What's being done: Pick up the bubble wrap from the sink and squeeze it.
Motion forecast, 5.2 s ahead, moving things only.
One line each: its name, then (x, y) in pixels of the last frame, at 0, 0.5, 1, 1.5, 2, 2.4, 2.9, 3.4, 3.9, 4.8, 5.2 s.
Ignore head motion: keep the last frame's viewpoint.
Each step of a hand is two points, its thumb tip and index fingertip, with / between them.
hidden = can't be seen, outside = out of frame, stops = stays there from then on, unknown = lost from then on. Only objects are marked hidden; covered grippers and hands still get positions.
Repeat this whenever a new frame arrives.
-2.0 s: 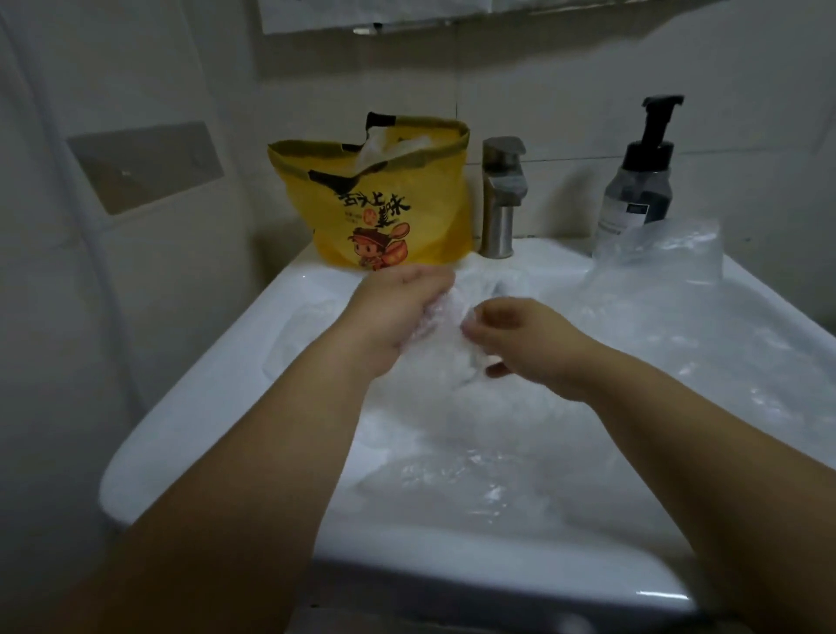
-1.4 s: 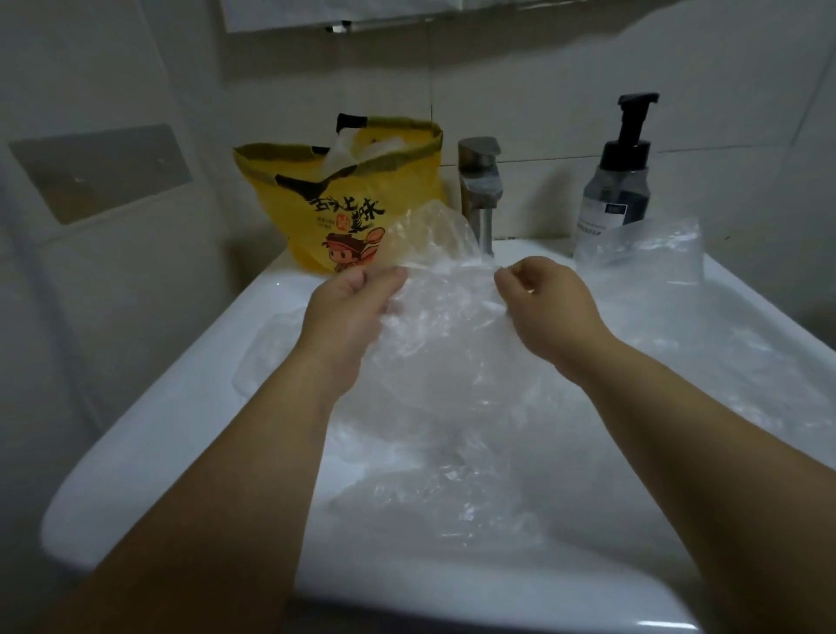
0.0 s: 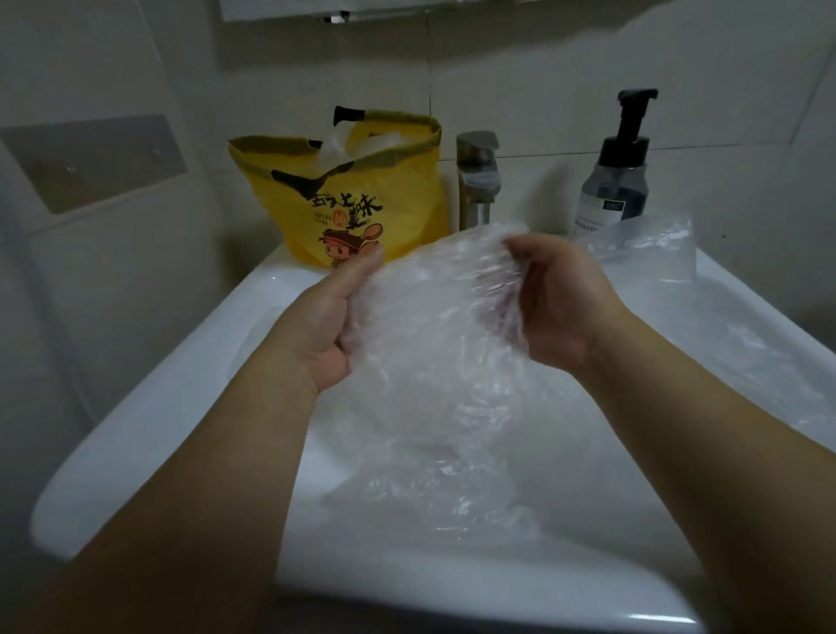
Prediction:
clear plastic wrap: (438, 327) (462, 304) (449, 318) (452, 310) (460, 302) (450, 298) (467, 279) (480, 243) (482, 272) (409, 313) (404, 299)
left hand: (394, 249)/(407, 256) (406, 264)/(399, 284) (385, 238)/(389, 256) (382, 272)/(376, 231) (388, 274)/(394, 273) (359, 264)/(348, 261) (439, 338)/(433, 326) (450, 347)/(448, 333) (458, 373)/(459, 366) (400, 296)/(419, 297) (404, 308)/(409, 294)
right hand: (490, 249)/(464, 253) (525, 233)/(497, 253) (498, 251)/(488, 280) (512, 276)/(504, 241) (523, 251)/(516, 255) (533, 220)/(538, 254) (485, 247)/(468, 249) (513, 209)/(485, 218) (493, 229)/(463, 240) (467, 300)/(478, 188) (389, 326)/(407, 346)

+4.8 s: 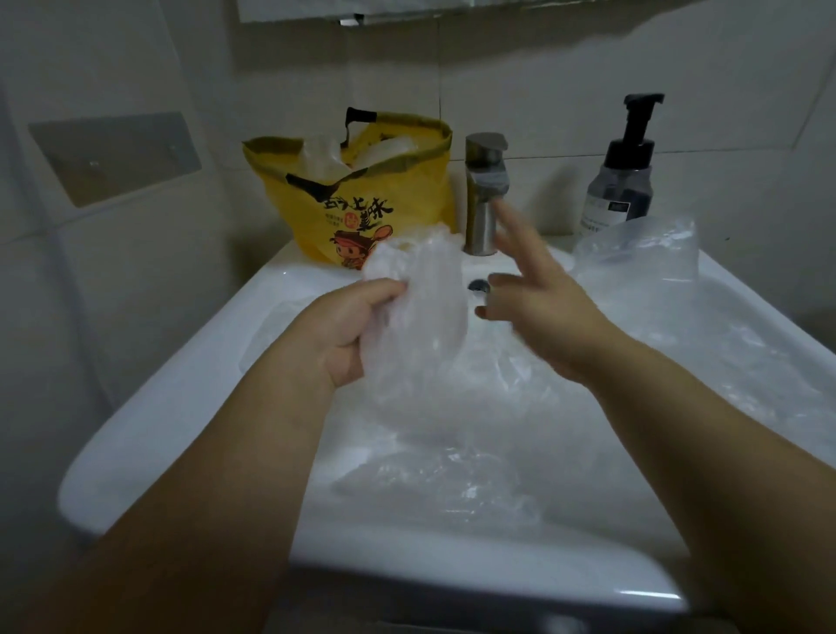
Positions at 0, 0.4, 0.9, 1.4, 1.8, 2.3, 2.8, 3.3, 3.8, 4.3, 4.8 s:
clear plastic wrap: (418, 307) (415, 292) (462, 308) (442, 327) (449, 302) (462, 306) (456, 310) (452, 306) (453, 301) (454, 296) (457, 306)
left hand: (410, 290)/(428, 292) (413, 302)/(419, 289) (444, 333)/(477, 277) (439, 294)/(449, 299) (431, 285)/(442, 283) (434, 294)/(450, 290) (425, 298)/(439, 295) (447, 319)/(432, 301) (443, 311)/(440, 287) (431, 285)/(427, 291) (427, 304)/(429, 290)
right hand: (476, 294)/(488, 186) (401, 317)/(417, 337) (450, 265)/(497, 247) (421, 327)/(484, 240) (459, 300)/(449, 294) (490, 307)/(483, 285) (493, 252)/(463, 285) (466, 295)/(450, 287) (468, 303)/(465, 275) (476, 276)/(482, 300) (483, 291)/(475, 291)

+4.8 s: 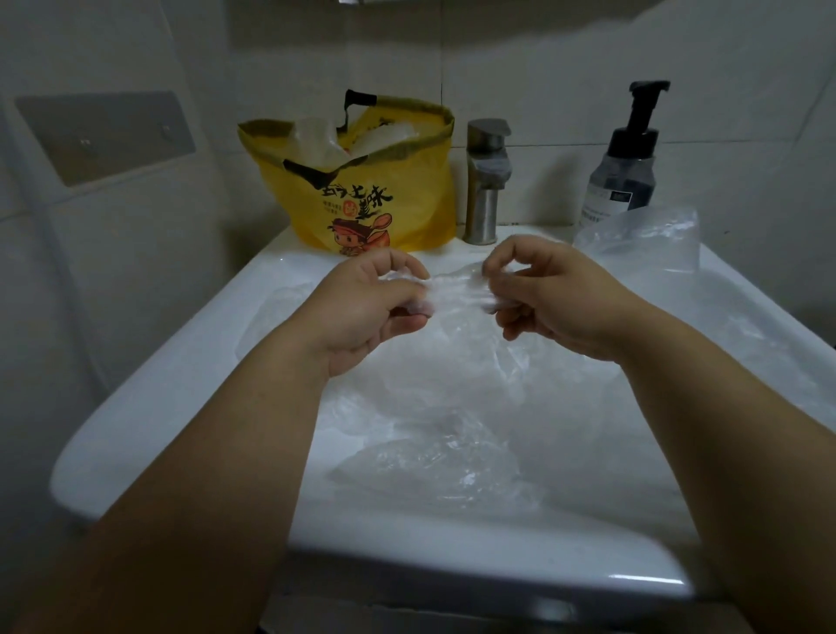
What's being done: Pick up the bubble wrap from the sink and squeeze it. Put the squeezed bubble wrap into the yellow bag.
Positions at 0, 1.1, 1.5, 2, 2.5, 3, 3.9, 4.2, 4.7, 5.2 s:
clear plastic wrap: (457, 293) (458, 280) (442, 290) (430, 275) (452, 278) (456, 287) (447, 275) (412, 262) (420, 252) (319, 122)
left hand: (427, 291)/(429, 276) (455, 287)/(449, 290) (427, 269)/(419, 240) (430, 237)/(469, 264) (428, 262)/(433, 271) (422, 289)/(439, 278) (433, 266)/(421, 246) (481, 249)/(502, 276) (396, 207)/(395, 226) (280, 92)/(292, 100)
right hand: (483, 278)/(476, 278) (461, 269)/(475, 252) (460, 317)/(460, 320) (441, 304)/(436, 321) (479, 274)/(467, 278) (491, 278)/(481, 268) (476, 294)/(475, 310) (443, 292)/(443, 314) (445, 267)/(442, 285) (337, 107)/(335, 77)

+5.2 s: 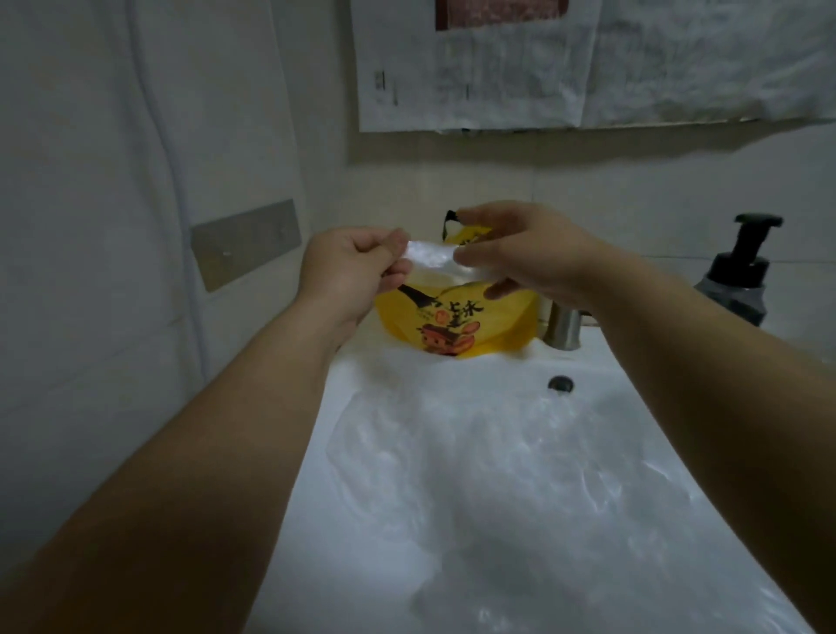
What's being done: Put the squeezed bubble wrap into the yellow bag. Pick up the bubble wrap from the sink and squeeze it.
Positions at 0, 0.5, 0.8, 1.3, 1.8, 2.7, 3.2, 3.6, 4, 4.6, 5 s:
clear plastic wrap: (432, 256) (408, 280) hidden hidden hidden hidden hidden hidden hidden hidden hidden
yellow cartoon-print bag: (457, 303) (457, 303) (444, 300) (446, 273) (461, 278) (466, 274) (469, 273) (469, 272) (474, 279) stops
clear plastic wrap: hidden hidden hidden hidden hidden hidden hidden hidden hidden (537, 454) (572, 399)
left hand: (402, 231)/(410, 236) (397, 266)/(390, 289) (395, 282)/(373, 291) (394, 230)/(401, 231) (495, 301)/(451, 266) (429, 238)/(435, 247) (439, 208)/(434, 198) (416, 213)/(376, 161) (467, 327)/(460, 294) (532, 411)/(537, 412) (531, 363)/(498, 355)
right hand: (453, 250)/(449, 216) (428, 257)/(417, 259) (431, 263)/(420, 264) (427, 214)/(449, 241) (515, 203)/(526, 194) (496, 171)/(513, 202) (498, 186)/(524, 212) (504, 177)/(525, 170) (523, 314)/(523, 316) (521, 481)/(535, 409) (590, 401)/(565, 395)

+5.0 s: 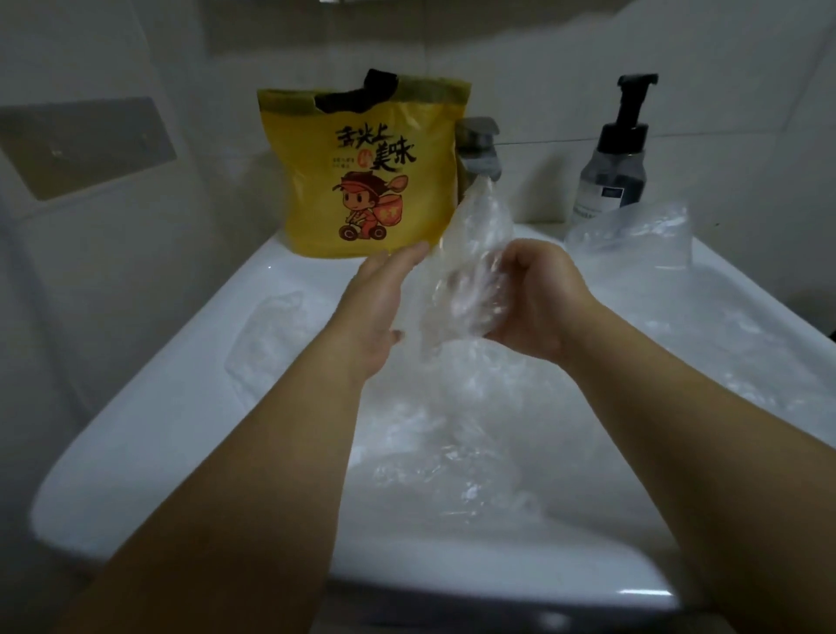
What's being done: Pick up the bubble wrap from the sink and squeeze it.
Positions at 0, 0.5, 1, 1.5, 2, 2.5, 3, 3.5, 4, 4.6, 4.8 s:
clear plastic wrap: (464, 268) (459, 277) (454, 305) (431, 277) (454, 282) (451, 315) (430, 317) (435, 305) (460, 287) (438, 275) (421, 268)
left hand: (426, 241)/(401, 249) (417, 244)/(402, 247) (401, 235)/(379, 235) (425, 262)/(436, 273) (433, 242)/(446, 275) (414, 275)/(413, 188) (386, 256)/(398, 274) (359, 212)/(387, 217) (393, 276)/(388, 280) (408, 234)/(422, 240) (369, 214)/(381, 216)
right hand: (482, 268)/(457, 265) (512, 233)/(499, 251) (507, 245)/(499, 247) (440, 286)/(435, 283) (486, 224)/(465, 239) (435, 332)/(417, 303) (463, 317)/(465, 299) (477, 279)/(485, 280) (517, 221)/(505, 228) (467, 232)/(440, 248) (472, 240)/(460, 252)

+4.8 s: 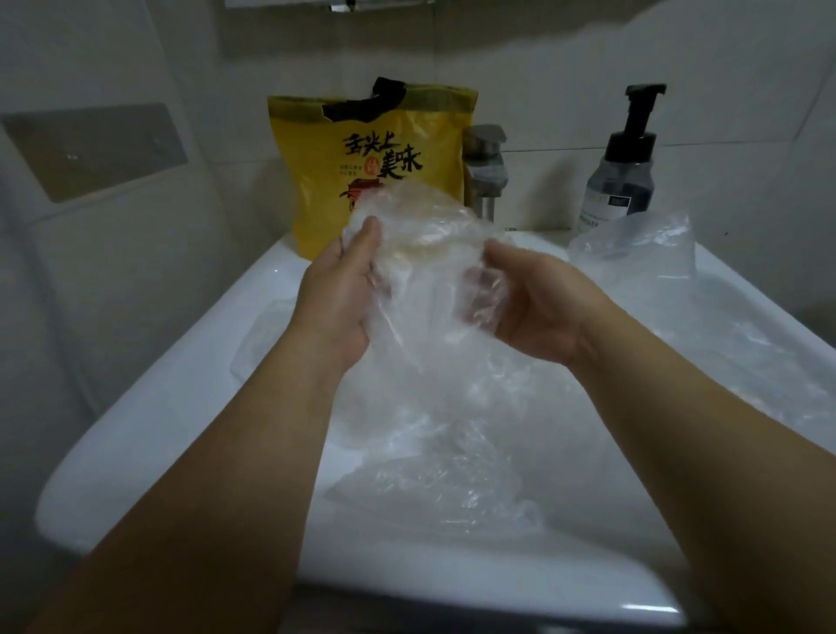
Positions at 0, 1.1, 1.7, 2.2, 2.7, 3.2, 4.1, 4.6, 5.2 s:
clear plastic wrap: (426, 275) (437, 308) (466, 277) (431, 264) (425, 260) (392, 207) (373, 252) (395, 293) (438, 281)
left hand: (375, 220)/(387, 222) (385, 276)/(370, 272) (417, 259)/(417, 271) (380, 297)/(370, 282) (417, 255)/(415, 262) (455, 243)/(477, 272) (353, 213)/(383, 215) (391, 287)/(414, 278) (433, 320)/(464, 274)
right hand: (477, 247)/(465, 259) (511, 252)/(508, 254) (540, 220)/(524, 229) (504, 247)/(510, 221) (478, 297)/(483, 293) (432, 294)/(424, 301) (431, 330)/(431, 336) (425, 320)/(399, 291) (443, 262)/(462, 272)

